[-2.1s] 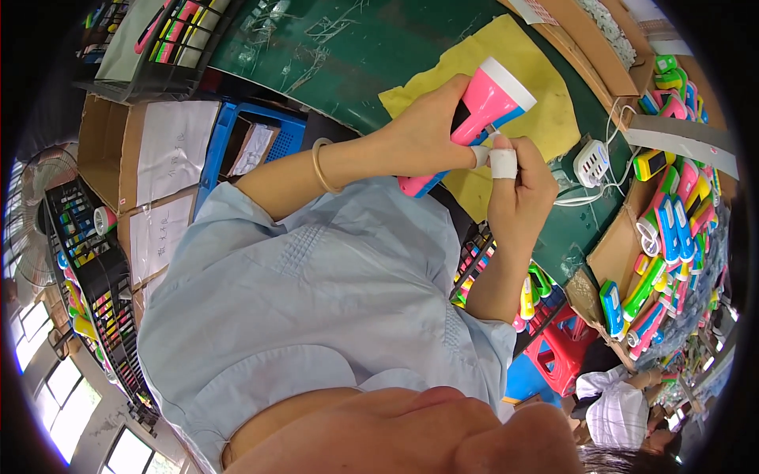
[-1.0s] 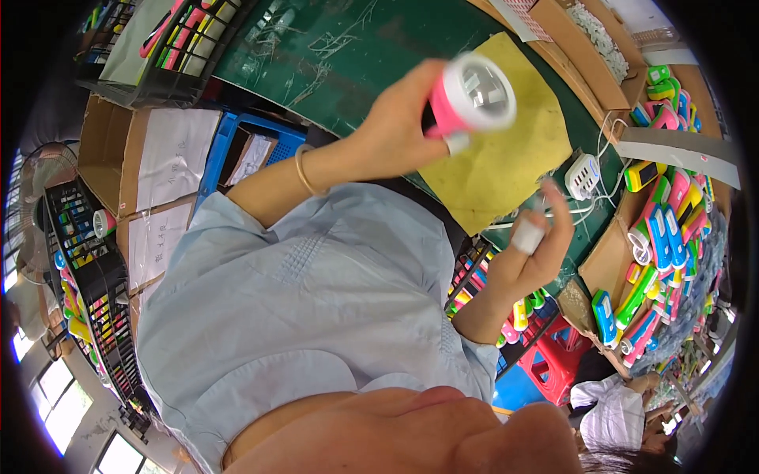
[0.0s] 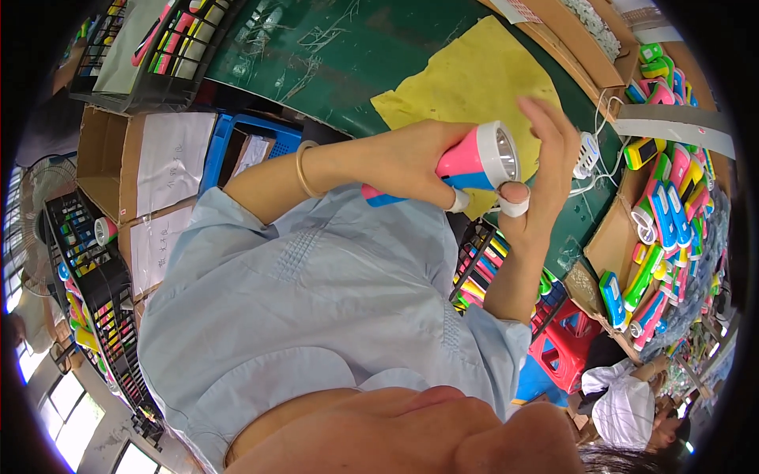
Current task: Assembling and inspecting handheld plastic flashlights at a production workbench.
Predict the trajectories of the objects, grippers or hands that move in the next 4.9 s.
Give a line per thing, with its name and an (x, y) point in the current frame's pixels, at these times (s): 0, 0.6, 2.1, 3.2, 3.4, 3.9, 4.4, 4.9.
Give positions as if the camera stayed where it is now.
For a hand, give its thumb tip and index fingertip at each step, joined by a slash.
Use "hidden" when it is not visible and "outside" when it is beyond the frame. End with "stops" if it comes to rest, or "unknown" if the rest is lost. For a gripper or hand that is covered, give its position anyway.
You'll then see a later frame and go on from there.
pink and blue flashlight: (445, 166) (439, 160) (469, 124) hidden hidden hidden hidden hidden
pink and yellow flashlight: hidden hidden hidden outside (489, 137) (418, 123) (429, 141) (424, 95)
left hand: (460, 204)/(489, 167) (467, 180)/(465, 144) (499, 90)/(504, 112) outside (477, 93)/(512, 71) (436, 105)/(439, 97) (450, 152)/(450, 123) (461, 93)/(458, 84)
right hand: (520, 187)/(535, 110) (494, 119)/(492, 114) (459, 172)/(426, 166) (652, 200)/(624, 164) (502, 157)/(478, 135) (566, 95)/(562, 78) (561, 9)/(553, 0) (563, 23)/(567, 16)

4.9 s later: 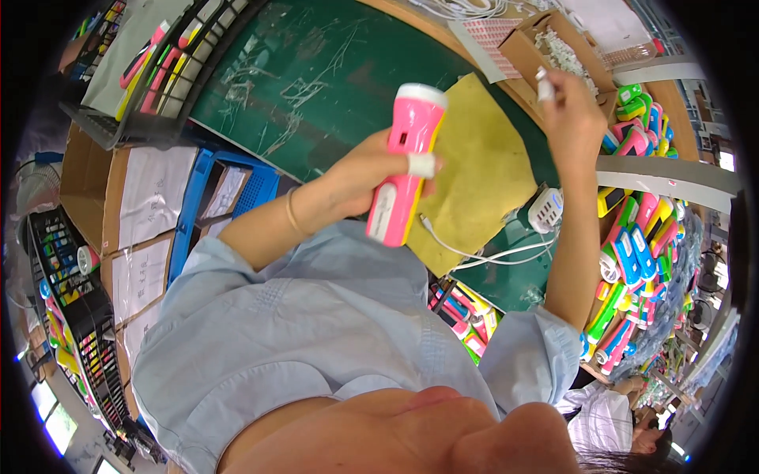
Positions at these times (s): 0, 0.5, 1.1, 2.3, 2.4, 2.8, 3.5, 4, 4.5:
pink and yellow flashlight: (406, 165) (433, 183) (416, 185) (427, 200) (424, 206) (449, 186) (454, 110) (445, 160) (425, 163)
white USB charging cable: (467, 255) (467, 255) (467, 255) (467, 255) (467, 255) (482, 268) (509, 265) (514, 270) (484, 259)
small white plastic switch cover: (542, 72) (464, 186) (445, 187) (447, 196) (446, 202) (469, 157) (467, 152) (466, 149) (413, 136)
left hand: (441, 168)/(439, 153) (462, 191)/(462, 176) (431, 190)/(439, 161) (442, 213)/(436, 188) (445, 211)/(434, 192) (478, 157)/(479, 176) (483, 132)/(449, 67) (476, 141)/(475, 137) (386, 97)/(468, 122)
right hand: (552, 89)/(557, 82) (466, 203)/(470, 196) (450, 199)/(450, 184) (449, 195)/(467, 198) (448, 195)/(473, 201) (425, 234)/(434, 215) (470, 218)/(471, 211) (465, 211)/(468, 200) (395, 265)/(410, 250)

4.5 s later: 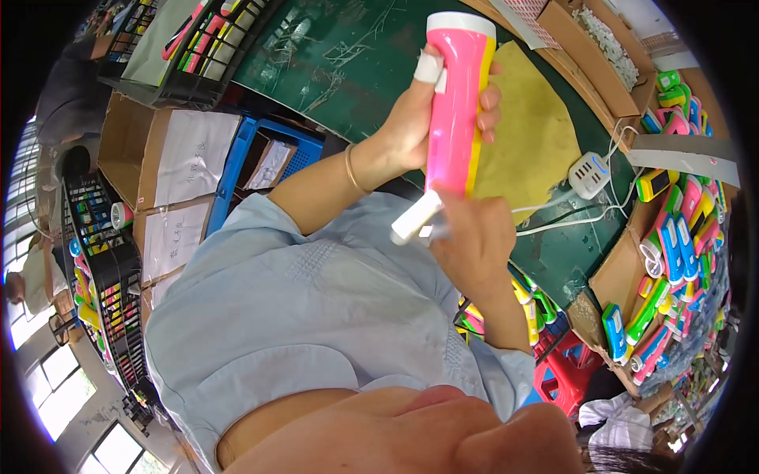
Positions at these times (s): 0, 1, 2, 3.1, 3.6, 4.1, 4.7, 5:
pink and yellow flashlight: (455, 109) (477, 134) (495, 117) (588, 143) hidden hidden hidden hidden
green and blue flashlight: hidden hidden hidden hidden outside (558, 132) (472, 132) (489, 150)
white USB charging cable: (522, 210) (567, 216) (552, 221) (531, 231) (531, 231) (531, 231) (531, 231) (554, 231)
small white plastic switch cover: (441, 82) hidden hidden (597, 132) hidden hidden hidden hidden
left hand: (411, 44)/(496, 70) (490, 165)/(496, 107) (499, 150)/(486, 88) (496, 63)/(523, 50) outside (514, 161)/(515, 166) (501, 115)/(501, 114) (523, 121)/(521, 134)
right hand: (429, 219)/(443, 197) (513, 167)/(503, 177) (504, 136)/(502, 144) (572, 187)/(565, 179) (700, 260)/(689, 269) (543, 133)/(539, 115) (522, 179)/(515, 167) (527, 196)/(543, 176)

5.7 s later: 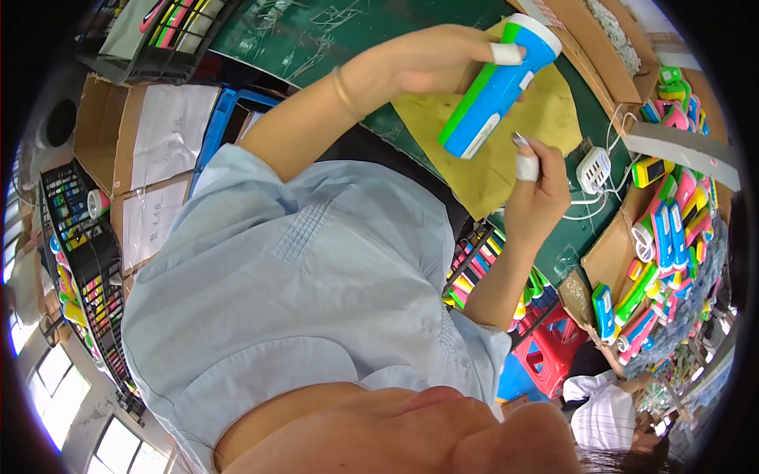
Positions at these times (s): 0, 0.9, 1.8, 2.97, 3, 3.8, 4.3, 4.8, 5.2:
green and blue flashlight: (497, 88) (487, 104) (477, 188) (479, 121) (479, 121) (491, 103) (493, 163) (485, 169) (493, 163)
white USB charging cable: (569, 217) (569, 201) (548, 202) (569, 200) (569, 200) (552, 203) (577, 202) stops
left hand: (524, 55)/(530, 74) (523, 77)/(515, 83) (468, 212)/(507, 169) (479, 155)/(494, 69) (478, 155)/(493, 73) (490, 150)/(483, 77) (489, 199)/(500, 131) (485, 194)/(491, 142) (494, 190)/(506, 144)
right hand: (518, 151)/(523, 143) (492, 156)/(500, 148) (463, 150)/(462, 135) (504, 156)/(503, 165) (499, 151)/(501, 162) (490, 140)/(497, 158) (402, 189)/(517, 112) (430, 152)/(507, 115) (444, 159)/(510, 113)

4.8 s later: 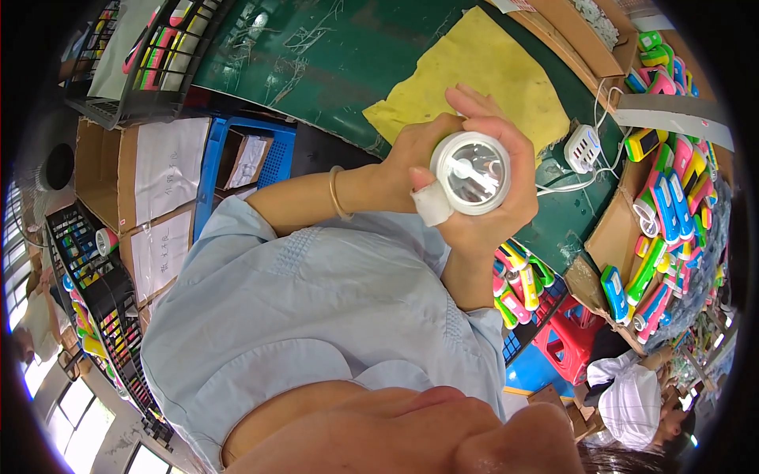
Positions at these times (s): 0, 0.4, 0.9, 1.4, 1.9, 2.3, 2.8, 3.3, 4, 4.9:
green and blue flashlight: (467, 171) (475, 163) (475, 164) (478, 179) (481, 192) (487, 170) (479, 173) (478, 169) (480, 179) (475, 172)
left hand: (474, 194)/(472, 142) (482, 189)/(489, 141) (482, 194)/(481, 137) (475, 211)/(487, 152) (480, 217)/(511, 178) (476, 203)/(487, 171) (469, 189)/(498, 197) (468, 187)/(497, 188) (472, 208)/(490, 203) (468, 190)/(495, 194)
right hand: (407, 164)/(479, 115) (421, 169)/(481, 113) (409, 166)/(498, 106) (418, 196)/(479, 127) (436, 255)/(456, 158) (442, 205)/(481, 127) (443, 202)/(476, 130) (434, 209)/(478, 121) (429, 202)/(469, 132) (434, 197)/(473, 127)

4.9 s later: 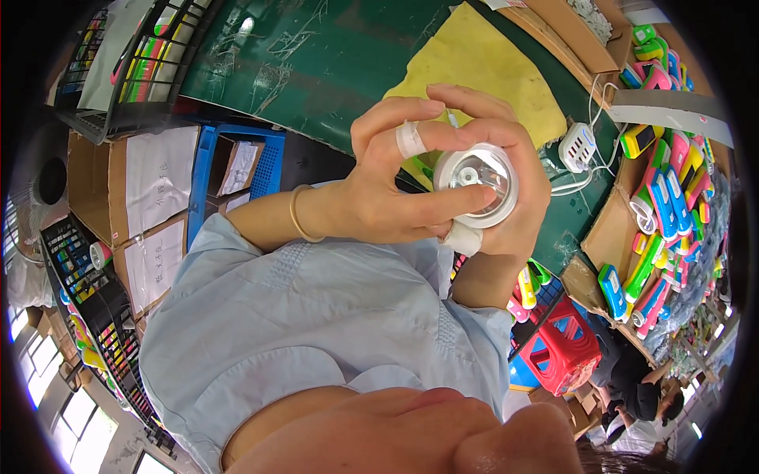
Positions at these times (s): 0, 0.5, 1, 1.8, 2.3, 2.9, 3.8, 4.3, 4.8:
green and blue flashlight: (463, 179) (460, 176) (459, 175) (464, 179) (468, 187) (469, 182) (469, 182) (471, 185) (468, 204)
left hand: (457, 195)/(484, 201) (457, 200)/(487, 197) (460, 211)/(487, 199) (463, 206)/(472, 131) (470, 219)/(482, 160) (453, 202)/(481, 203) (469, 207)/(480, 202) (458, 219)/(474, 133) (469, 227)/(489, 178)
right hand: (420, 207)/(458, 132) (419, 200)/(463, 128) (419, 201)/(462, 130) (414, 232)/(454, 130) (404, 222)/(457, 137) (422, 192)/(474, 137) unknown

